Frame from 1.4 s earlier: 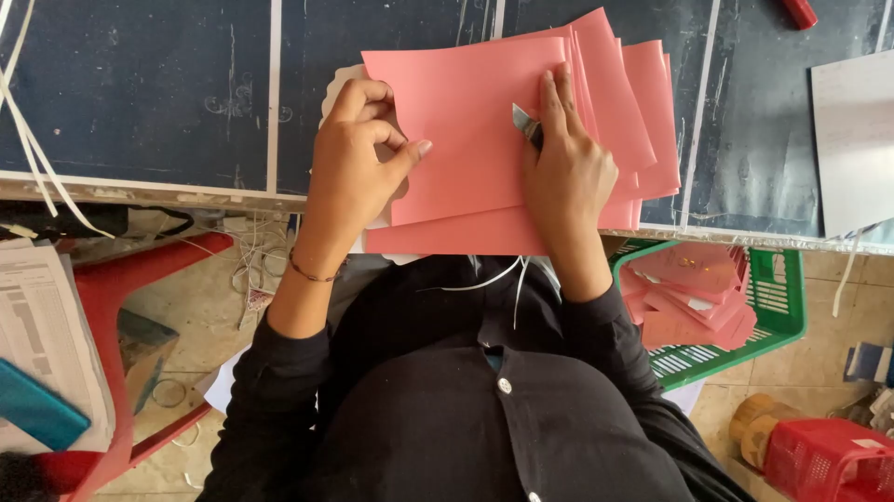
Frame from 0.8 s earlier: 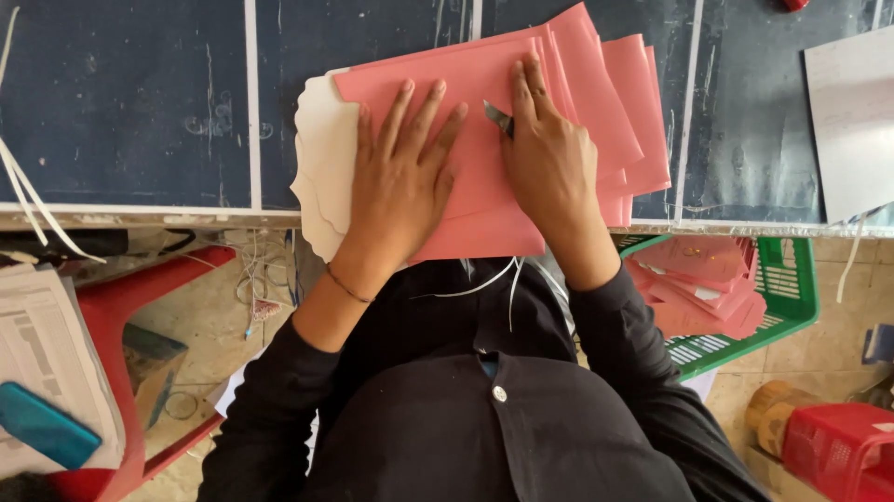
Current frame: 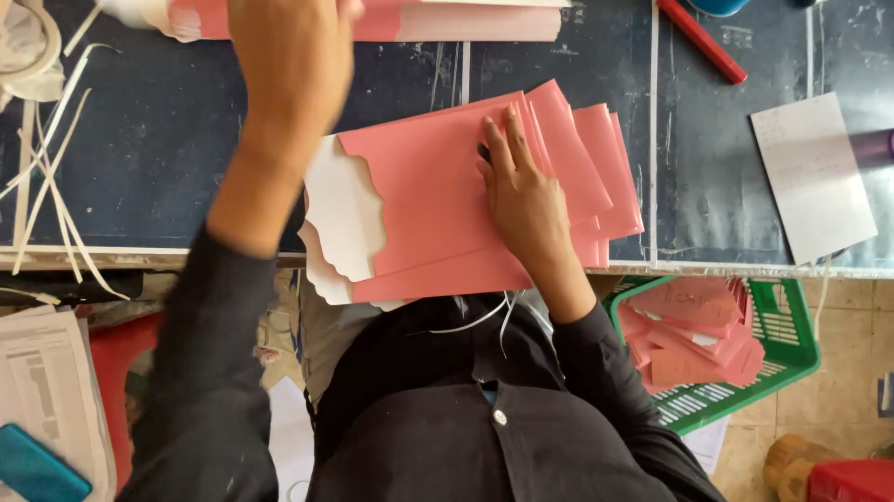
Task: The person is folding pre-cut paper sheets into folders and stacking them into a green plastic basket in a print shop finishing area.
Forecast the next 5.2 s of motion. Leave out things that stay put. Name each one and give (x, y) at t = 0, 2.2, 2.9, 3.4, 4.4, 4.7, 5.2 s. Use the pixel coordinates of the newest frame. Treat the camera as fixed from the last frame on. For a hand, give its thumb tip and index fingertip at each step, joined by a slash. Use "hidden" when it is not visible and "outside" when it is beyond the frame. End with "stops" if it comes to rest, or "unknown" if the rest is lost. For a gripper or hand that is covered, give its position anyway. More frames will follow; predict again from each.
pink die-cut folder sheet: hidden (483, 166) (452, 173) (435, 187) (439, 190) (440, 188) (434, 184)
small cutter knife: (485, 152) hidden (512, 139) (492, 153) stops
bunch of white tape backing strips: hidden hidden (564, 112) (516, 133) (522, 146) (518, 137) (510, 136)
left hand: (361, 13)/outside (413, 241)/(407, 172) (447, 230)/(423, 161) (403, 223)/(403, 170) (400, 232)/(397, 183) (402, 236)/(396, 182) (377, 196)/(381, 196)

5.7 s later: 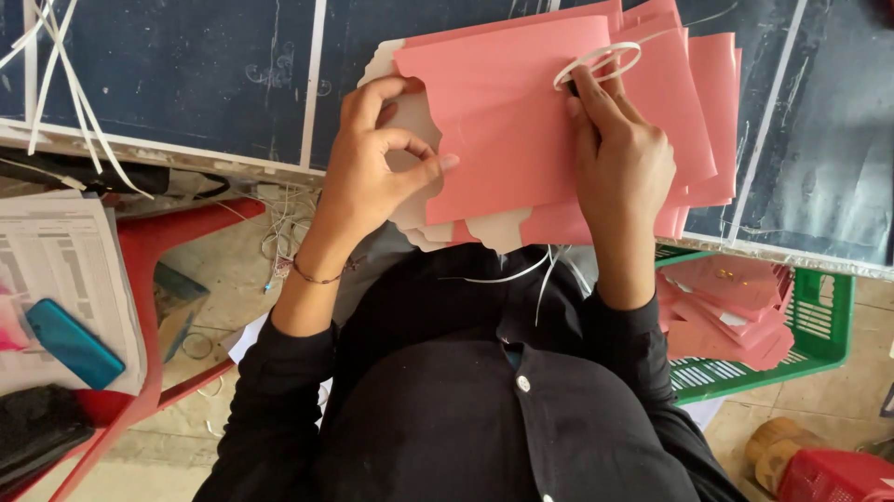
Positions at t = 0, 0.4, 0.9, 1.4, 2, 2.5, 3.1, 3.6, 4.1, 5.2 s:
pink die-cut folder sheet: hidden hidden hidden outside (554, 85) (554, 99) (561, 96) (582, 91) (591, 84) (579, 96)
small cutter knife: (571, 86) (566, 88) (559, 88) hidden hidden (566, 42) (629, 195) (625, 192) hidden (797, 81)
bunch of white tape backing strips: (601, 64) (590, 69) (575, 72) (577, 81) (632, 62) (676, 45) (643, 175) (634, 182) hidden (853, 81)
left hand: (454, 160)/(431, 168) (454, 164)/(435, 170) (444, 146)/(412, 130) outside (499, 174)/(514, 131) (517, 173)/(533, 126) (519, 170)/(533, 126) (510, 180)/(534, 132) (476, 187)/(450, 69) (477, 180)/(449, 76)
right hand: (583, 100)/(574, 72) (577, 100)/(571, 74) (563, 100)/(570, 68) (568, 129)/(568, 84) outside/(885, 51) (575, 57)/(576, 17) (604, 203)/(589, 170) (611, 206)/(594, 158) outside (805, 88)/(817, 62)

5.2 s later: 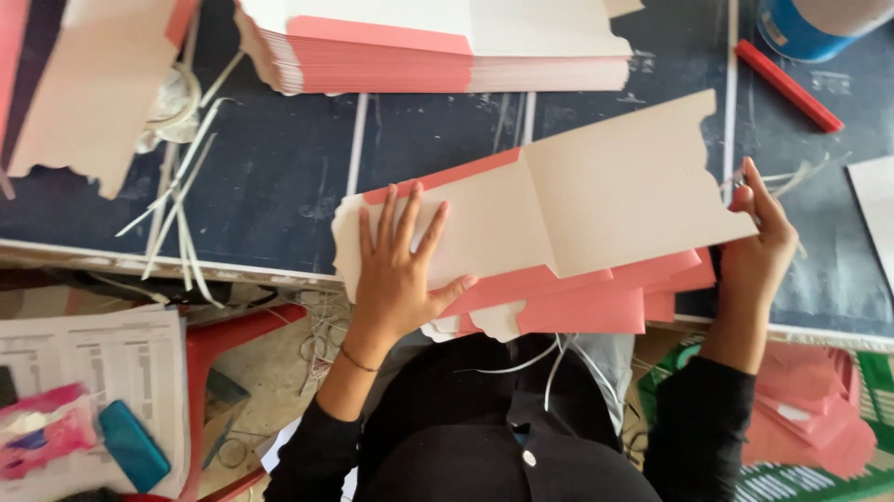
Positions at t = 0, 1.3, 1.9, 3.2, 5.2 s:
small cutter knife: (738, 181) (714, 184) hidden hidden hidden
right hand: (743, 187)/(751, 166) (714, 198)/(722, 172) (709, 205)/(719, 172) (718, 203)/(719, 174) (646, 342)/(641, 336)

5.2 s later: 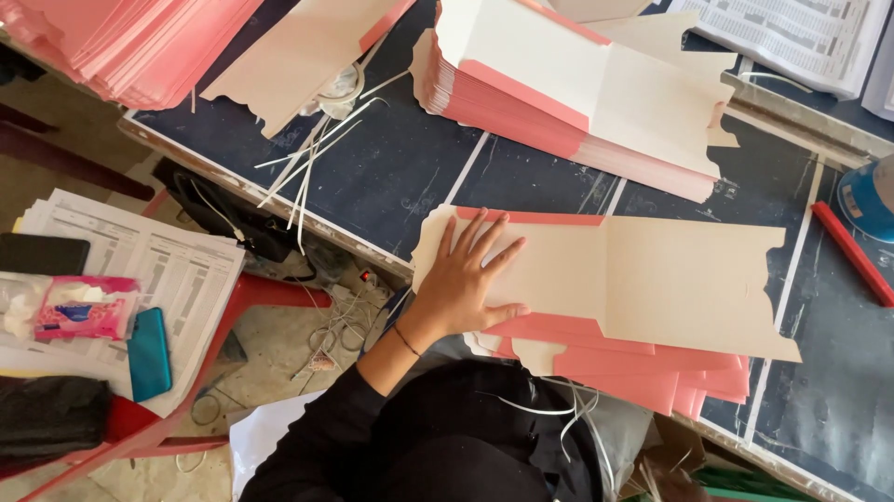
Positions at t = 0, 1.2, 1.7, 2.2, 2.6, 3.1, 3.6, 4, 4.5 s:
pink die-cut folder sheet: (605, 276) (611, 272) (665, 286) (593, 279) (590, 275) stops
small cutter knife: hidden hidden hidden (667, 302) (656, 299) (641, 291) stops
left hand: (527, 311)/(525, 240) (534, 311)/(531, 238) (577, 326)/(576, 250) (566, 313)/(574, 258) (547, 269)/(577, 248) (568, 316)/(590, 255) (569, 310)/(585, 255) (555, 312)/(560, 278) (550, 256)/(546, 266)

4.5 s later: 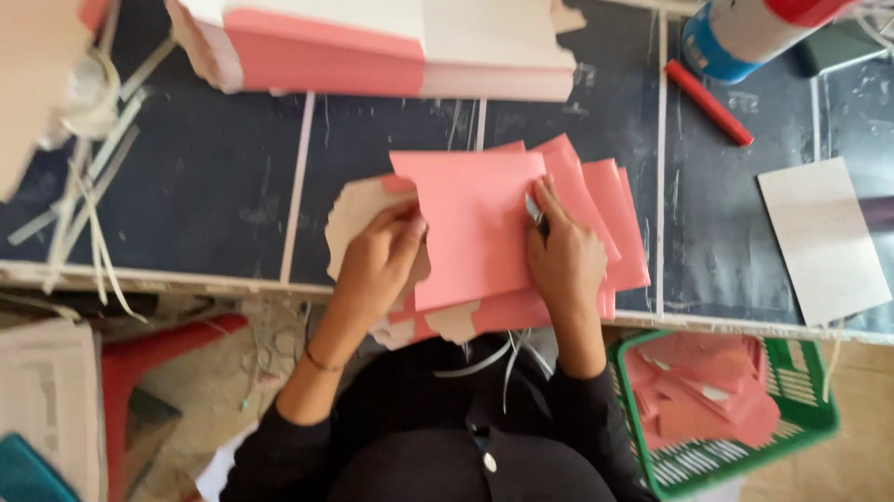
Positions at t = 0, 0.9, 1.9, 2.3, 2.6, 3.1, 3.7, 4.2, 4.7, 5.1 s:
pink die-cut folder sheet: (468, 230) (453, 228) (455, 231) (449, 230) (449, 230) hidden hidden hidden hidden hidden
pink die-cut folder sheet: (422, 21) (422, 21) (422, 21) (422, 21) outside (503, 213) (499, 212) stops
small cutter knife: (538, 215) (528, 215) (510, 199) (507, 208) (509, 206) (517, 212) (529, 220) (517, 240) (519, 246) (520, 247)
left hand: (423, 224)/(427, 230) (435, 257)/(413, 264) (419, 260)/(476, 235) (391, 119)/(417, 94) (378, 54)/(360, 49) (490, 281)/(472, 256) (494, 266)/(501, 217) (465, 245)/(469, 207) stops
right hand: (533, 229)/(535, 184) (535, 223)/(537, 178) (512, 200)/(533, 164) (492, 210)/(533, 160) (501, 207)/(535, 164) (786, 193)/(775, 157) (518, 222)/(508, 193) (505, 243)/(500, 212) stops

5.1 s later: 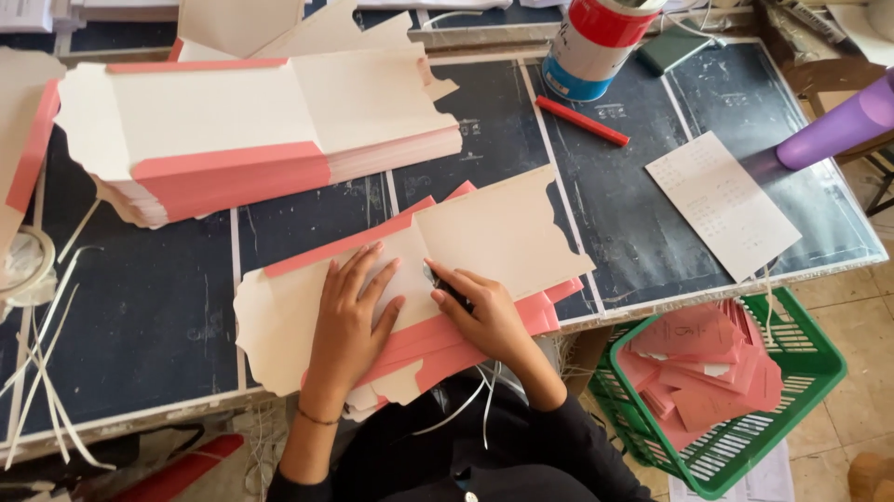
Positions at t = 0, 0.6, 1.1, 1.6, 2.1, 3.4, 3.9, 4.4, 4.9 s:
small cutter knife: (446, 286) (445, 281) (443, 284) (442, 285) (441, 286) (459, 281) (462, 254) (423, 213) (501, 327)
right hand: (432, 291)/(427, 261) (431, 291)/(424, 259) (432, 292)/(423, 262) (434, 293)/(424, 263) (430, 292)/(421, 262) (462, 272)/(440, 245) (464, 269)/(458, 245) (430, 223)/(425, 207) (489, 335)/(472, 311)

